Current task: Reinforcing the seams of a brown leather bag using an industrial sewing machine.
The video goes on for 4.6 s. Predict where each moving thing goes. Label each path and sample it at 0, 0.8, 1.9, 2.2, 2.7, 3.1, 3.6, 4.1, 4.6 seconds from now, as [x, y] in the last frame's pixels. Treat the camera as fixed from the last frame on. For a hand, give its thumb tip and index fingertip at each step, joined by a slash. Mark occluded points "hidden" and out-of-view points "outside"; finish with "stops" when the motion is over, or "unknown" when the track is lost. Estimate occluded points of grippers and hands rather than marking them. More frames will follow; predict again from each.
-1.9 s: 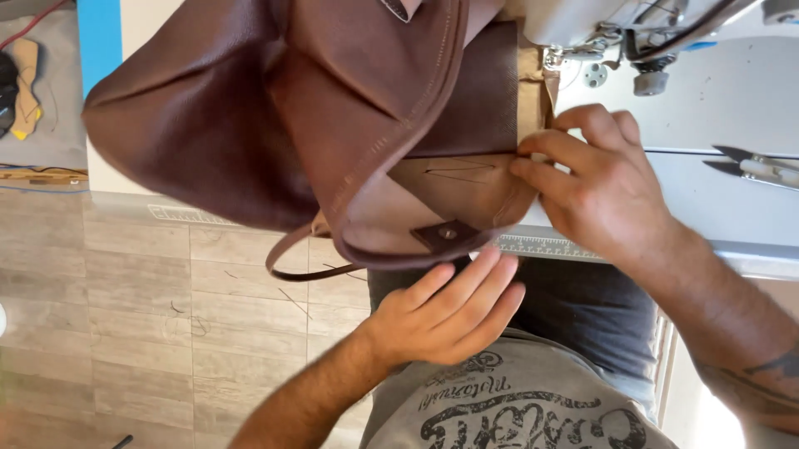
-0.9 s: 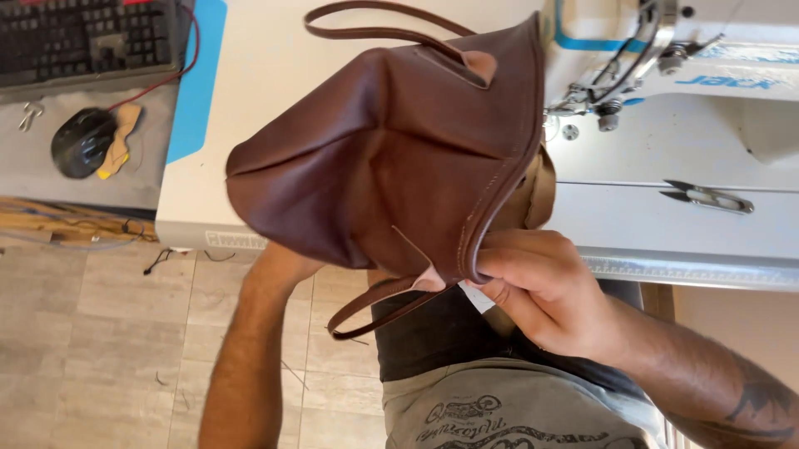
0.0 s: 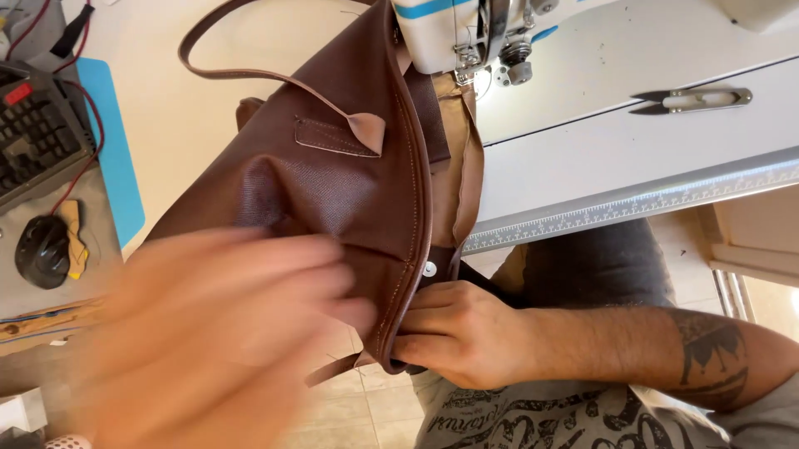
brown leather bag: [343, 200] [316, 181] [320, 175] [324, 165] [320, 174] [324, 173] stops
left hand: [292, 317]/[294, 291] [446, 188]/[444, 184] [441, 209]/[449, 182] [440, 140]/[448, 119] [436, 152]/[449, 114] [436, 160]/[452, 111] [438, 162]/[452, 110] [440, 170]/[448, 104] [445, 167]/[453, 100]
right hand: [411, 347]/[402, 354] [485, 195]/[475, 193] [463, 119]/[462, 118] [466, 120]/[458, 113] [476, 117]/[465, 108] [485, 117]/[470, 104] [479, 115]/[463, 108] [478, 115]/[459, 107] [484, 110]/[465, 104]

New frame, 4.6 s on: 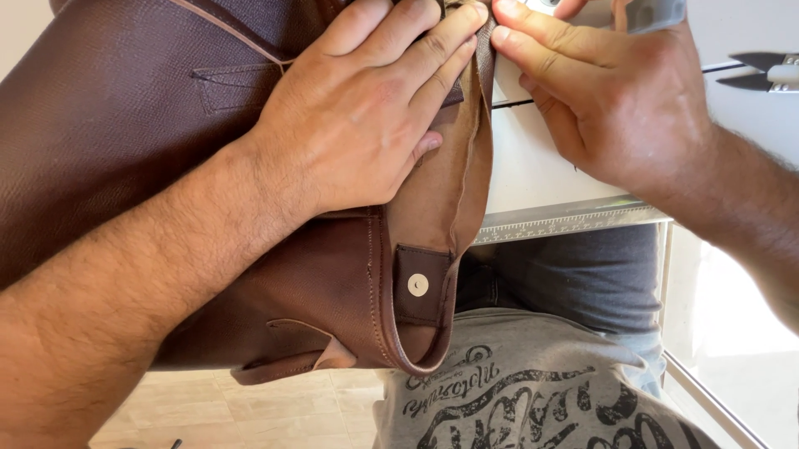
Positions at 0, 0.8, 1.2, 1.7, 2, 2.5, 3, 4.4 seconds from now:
brown leather bag: [237, 137] [243, 138] [247, 133] [241, 133] [241, 127] [247, 146] [259, 162] [258, 147]
left hand: [443, 142]/[474, 25] [445, 134]/[473, 35] [453, 132]/[480, 23] [445, 128]/[472, 23] [447, 123]/[470, 20] [465, 125]/[476, 82] [465, 139]/[467, 97] [467, 121]/[459, 77]
right hand: [528, 56]/[494, 37] [528, 63]/[497, 28] [534, 60]/[506, 24] [513, 55]/[497, 23] [514, 46]/[499, 12] [510, 67]/[510, 72] [486, 46]/[494, 54] [520, 54]/[498, 28]

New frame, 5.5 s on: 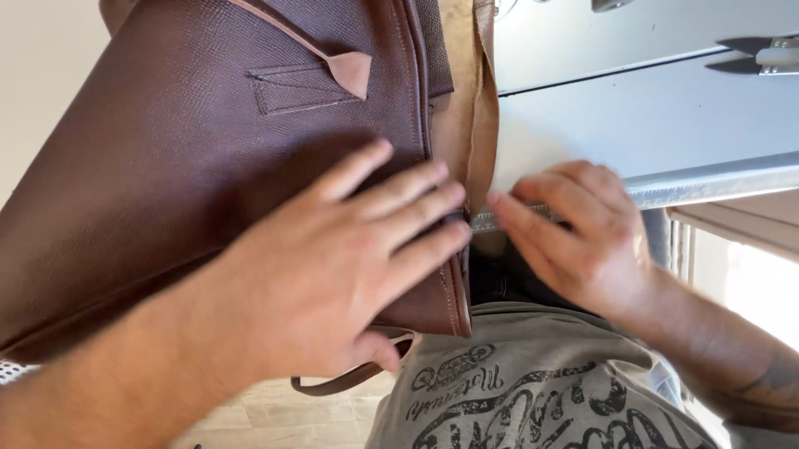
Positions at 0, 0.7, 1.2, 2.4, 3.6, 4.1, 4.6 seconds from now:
brown leather bag: [268, 156] [292, 180] [289, 179] [300, 185] [302, 175] [304, 159] [299, 161]
left hand: [405, 364]/[469, 228] [487, 397]/[459, 310] [472, 252]/[495, 151] [479, 196]/[457, 212] [518, 136]/[513, 143] [485, 95]/[460, 168] [475, 122]/[458, 168]
right hand: [494, 203]/[498, 195] [506, 206]/[507, 212] [492, 206]/[498, 211] [481, 208]/[499, 215] [489, 219]/[486, 217] [490, 224]/[487, 220] [499, 62]/[487, 49]

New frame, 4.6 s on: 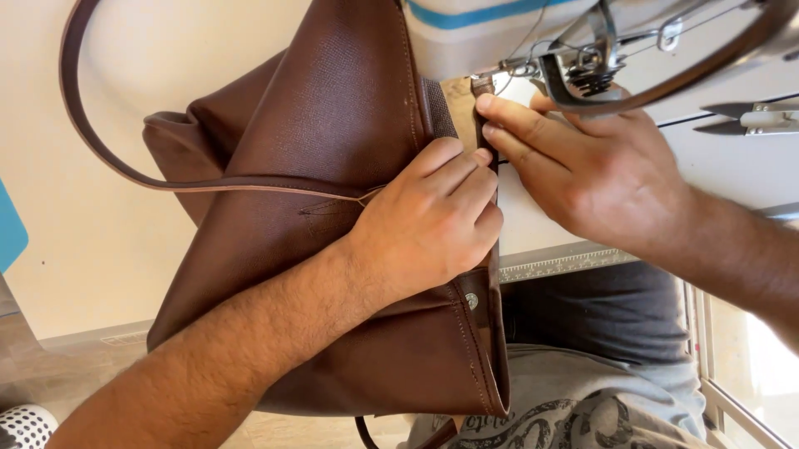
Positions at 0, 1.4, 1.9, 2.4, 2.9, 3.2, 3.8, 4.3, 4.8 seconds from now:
brown leather bag: [331, 218] [306, 225] [307, 218] [313, 219] [311, 222] [315, 218] stops
left hand: [483, 183]/[469, 220] [478, 187]/[483, 101] [474, 182]/[482, 103] [471, 187]/[473, 100] [493, 235]/[470, 100] [494, 241]/[474, 100] [492, 239]/[475, 101] [492, 240]/[477, 106] [498, 234]/[477, 106]
right hand: [501, 135]/[491, 122] [498, 148]/[481, 115] [506, 154]/[491, 152] [490, 159]/[478, 149] [495, 158]/[484, 150] [498, 159]/[485, 150] [513, 156]/[495, 122] [515, 155]/[485, 119] [515, 155]/[492, 104]

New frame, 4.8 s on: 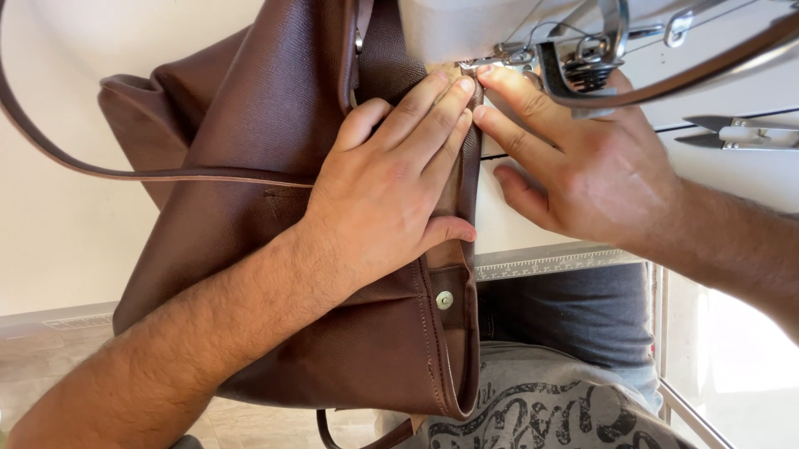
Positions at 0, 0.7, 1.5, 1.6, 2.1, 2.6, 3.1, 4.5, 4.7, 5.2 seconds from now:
brown leather bag: [296, 206] [297, 206] [294, 204] [294, 204] [297, 202] [300, 199] [295, 195] [291, 188] [278, 182] [281, 188]
left hand: [473, 235]/[462, 107] [472, 234]/[463, 104] [474, 234]/[454, 101] [472, 234]/[454, 103] [477, 229]/[457, 111] [475, 225]/[452, 113] [478, 221]/[460, 117] [469, 210]/[454, 117] [469, 205]/[451, 112] [454, 223]/[453, 133]
right hand: [495, 159]/[477, 106] [495, 158]/[476, 105] [497, 164]/[478, 102] [495, 163]/[476, 107] [494, 166]/[479, 121] [491, 165]/[478, 113] [490, 167]/[477, 113] [491, 168]/[478, 118] [490, 169]/[475, 118] [488, 164]/[486, 142]

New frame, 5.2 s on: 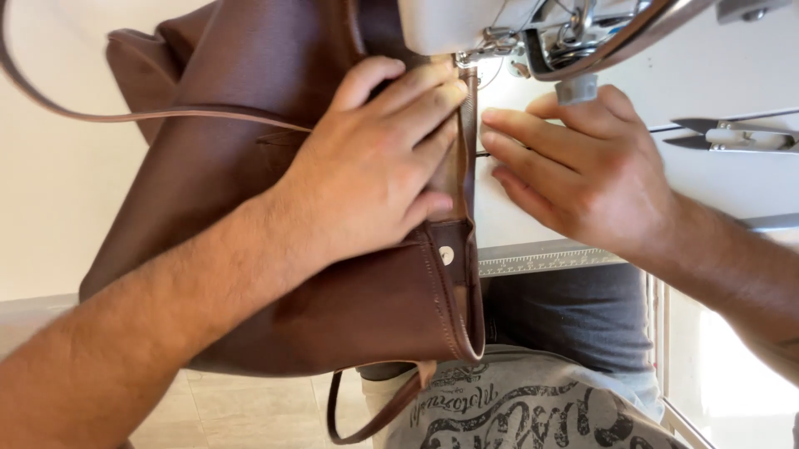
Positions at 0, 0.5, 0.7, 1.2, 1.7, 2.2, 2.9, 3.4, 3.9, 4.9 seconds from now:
brown leather bag: [287, 175] [311, 174] [310, 179] [310, 183] [306, 180] [310, 183] [317, 175] [314, 173] [310, 165] [282, 174]
left hand: [455, 214]/[456, 125] [498, 315]/[474, 187] [497, 314]/[478, 191] [501, 265]/[465, 155] [494, 256]/[473, 183] [487, 249]/[475, 198] [477, 217]/[464, 165] [476, 220]/[467, 155] [472, 216]/[460, 157] [445, 208]/[433, 158]
right hand: [490, 154]/[489, 133] [498, 148]/[497, 148] [484, 141]/[493, 149] [473, 149]/[498, 157] [497, 164]/[511, 183] [484, 162]/[505, 179] [482, 160]/[499, 164] [484, 174]/[490, 114] [487, 173]/[488, 112] [469, 158]/[467, 98]

